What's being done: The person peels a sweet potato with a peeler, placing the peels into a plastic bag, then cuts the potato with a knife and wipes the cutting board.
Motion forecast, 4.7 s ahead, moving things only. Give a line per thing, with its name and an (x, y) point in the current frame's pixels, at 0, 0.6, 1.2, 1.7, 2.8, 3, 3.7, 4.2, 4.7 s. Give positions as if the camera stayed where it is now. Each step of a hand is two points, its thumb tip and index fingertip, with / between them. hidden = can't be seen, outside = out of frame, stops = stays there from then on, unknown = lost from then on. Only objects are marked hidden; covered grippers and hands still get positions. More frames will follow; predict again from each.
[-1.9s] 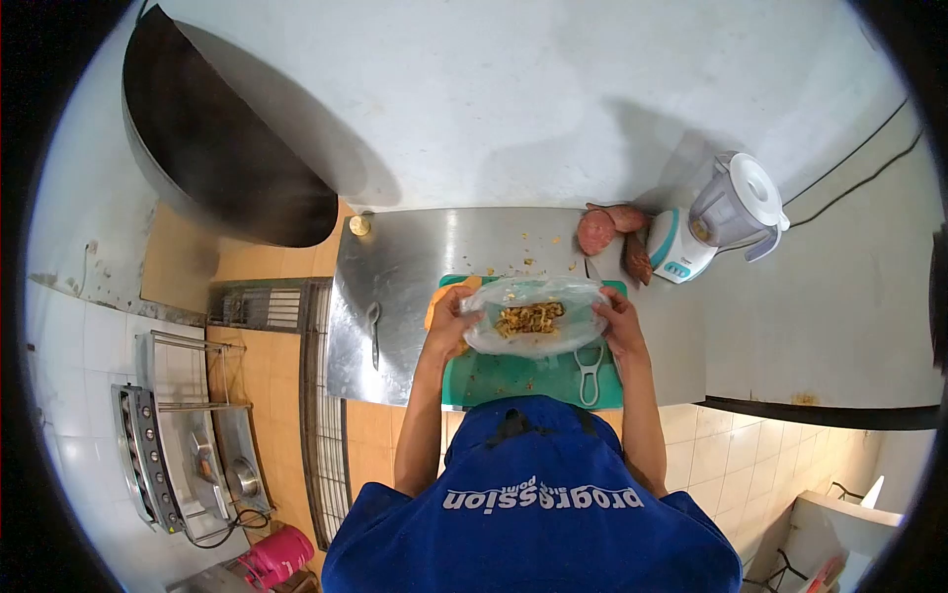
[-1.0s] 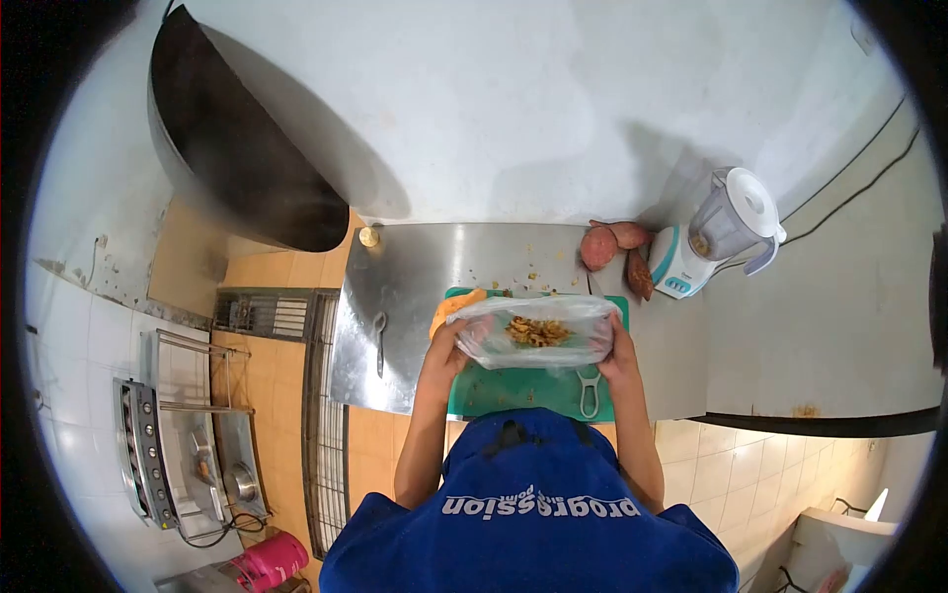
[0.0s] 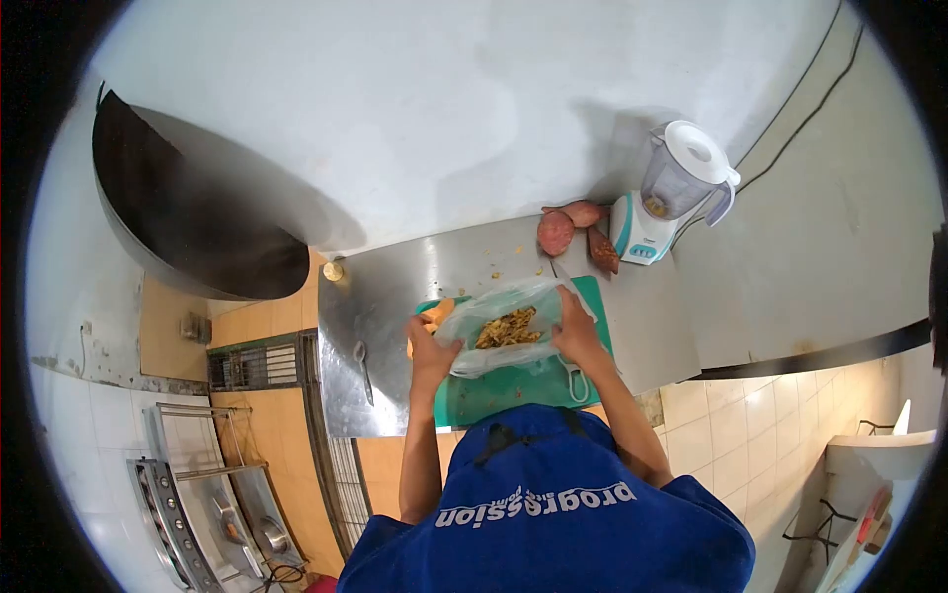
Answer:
clear plastic bag of peels: (511, 326) (500, 318) (438, 236) (417, 255) stops
steel kitchen knife: hidden hidden hidden (576, 297) (576, 297) (575, 297) (580, 290) (536, 301) (534, 296)
left hand: (449, 330)/(428, 317) (426, 339)/(438, 322) (386, 252)/(368, 213) (456, 309)/(454, 293) (481, 279)/(479, 265) (483, 314)/(483, 295) (499, 304)/(485, 288) (486, 303)/(476, 289) (464, 285)/(454, 273)
right hand: (551, 324)/(555, 288) (572, 286)/(567, 277) (494, 213)/(488, 203) (515, 302)/(514, 276) (514, 274)/(518, 250) (570, 306)/(584, 277) (592, 324)/(601, 298) (559, 306)/(561, 292) (554, 299)/(557, 285)

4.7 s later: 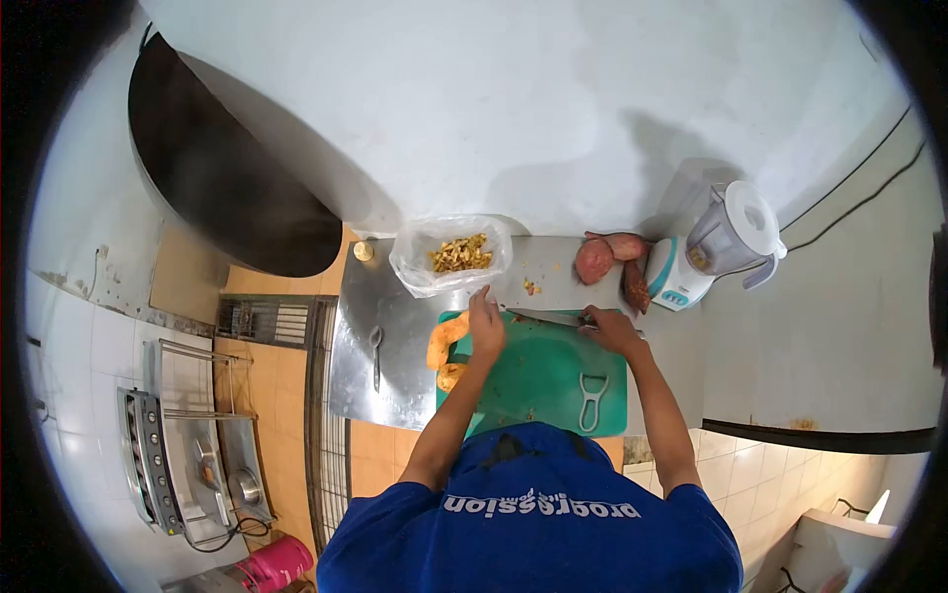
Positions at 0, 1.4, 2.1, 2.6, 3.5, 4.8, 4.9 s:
steel kitchen knife: (560, 317) (556, 337) (499, 312) (572, 321) (560, 345) (565, 329) (564, 331)
loose peel scraps: (530, 296) hidden (461, 254) hidden hidden hidden hidden
left hand: (494, 296)/(487, 281) (556, 289)/(532, 266) (457, 246)/(431, 237) (533, 297)/(530, 294) (551, 300)/(534, 267) (533, 292)/(527, 264) (535, 304)/(532, 274)
right hand: (579, 327)/(585, 313) (551, 326)/(552, 331) (502, 315)/(500, 309) (575, 333)/(580, 314) (560, 346)/(559, 323) (571, 348)/(572, 325) (570, 349)/(571, 327)

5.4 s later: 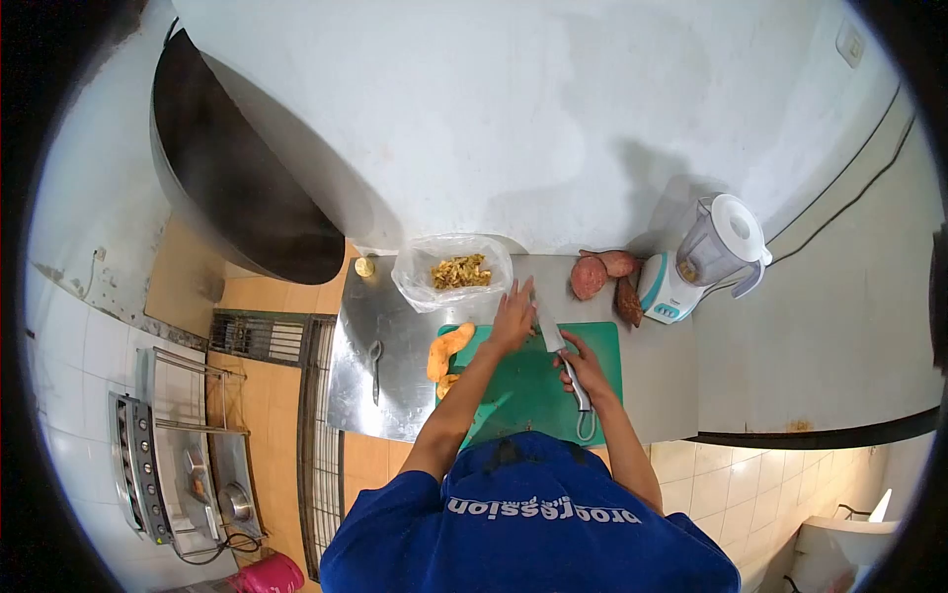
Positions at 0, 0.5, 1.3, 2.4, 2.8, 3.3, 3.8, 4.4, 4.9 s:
steel kitchen knife: (555, 344) (555, 325) (492, 318) (538, 388) (506, 317) (553, 368) (534, 381) (500, 342) (511, 363)
left hand: (536, 302)/(529, 274) (548, 320)/(524, 295) (444, 270)/(439, 277) (539, 349)/(514, 312) (456, 262)/(444, 249) (522, 359)/(507, 336) (542, 368)/(516, 333) (464, 266)/(455, 252) (522, 343)/(519, 299)
right hand: (562, 349)/(559, 330) (566, 343)/(564, 322) (515, 341)/(503, 317) (539, 387)/(540, 362) (523, 339)/(511, 309) (561, 395)/(564, 373) (536, 400)/(540, 379) (512, 351)/(508, 325) (514, 360)/(514, 333)

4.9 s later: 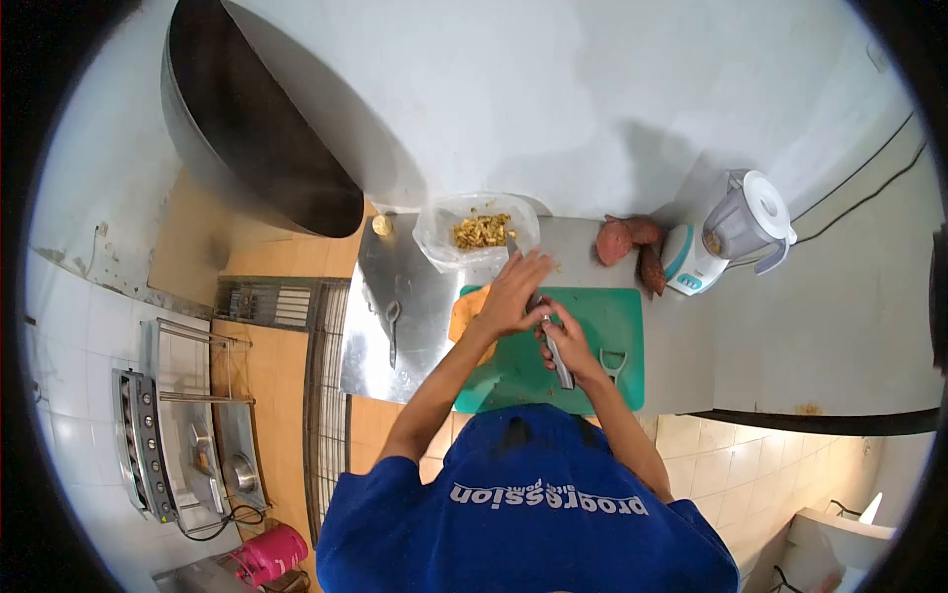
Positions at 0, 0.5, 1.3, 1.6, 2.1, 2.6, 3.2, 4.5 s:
steel kitchen knife: (544, 323) (553, 313) (571, 377) (586, 350) (651, 328) (655, 331) (656, 344) (656, 344)
long peeled sweet potato: (465, 308) (465, 308) (465, 308) (465, 308) (474, 304) (469, 302) (472, 298) (415, 307)
short round peeled sweet potato: (483, 351) (483, 351) (483, 351) (483, 351) (483, 351) (483, 351) (471, 352) (434, 330)
left hand: (555, 303)/(553, 258) (499, 243)/(495, 213) (496, 332)/(491, 330) (498, 340)/(495, 337) (480, 319)/(458, 290) (476, 315)/(456, 291) (466, 309)/(454, 286) (433, 335)/(417, 314)
right hand: (543, 322)/(543, 294) (566, 330)/(560, 301) (587, 404)/(592, 385) (595, 376)/(605, 369) (654, 350)/(663, 346) (657, 347)/(666, 341) (465, 358)/(472, 325) (547, 380)/(554, 358)

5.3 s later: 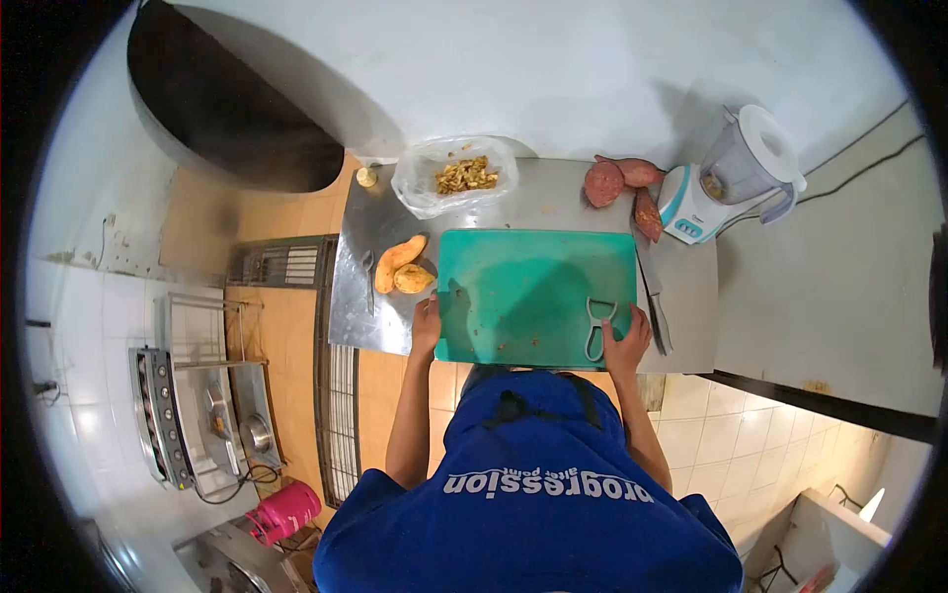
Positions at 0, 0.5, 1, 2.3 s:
steel kitchen knife: (652, 299) (652, 299) (652, 299) (500, 339)
grey Y-shaped peeler: (598, 328) (598, 320) (648, 303) (625, 305)
left hand: (429, 291)/(435, 295) (431, 293)/(444, 302) (445, 323)/(440, 298) (439, 313)/(427, 289)
right hand: (608, 319)/(633, 301) (595, 319)/(618, 297) (636, 297)/(657, 277) (524, 372)/(528, 352)

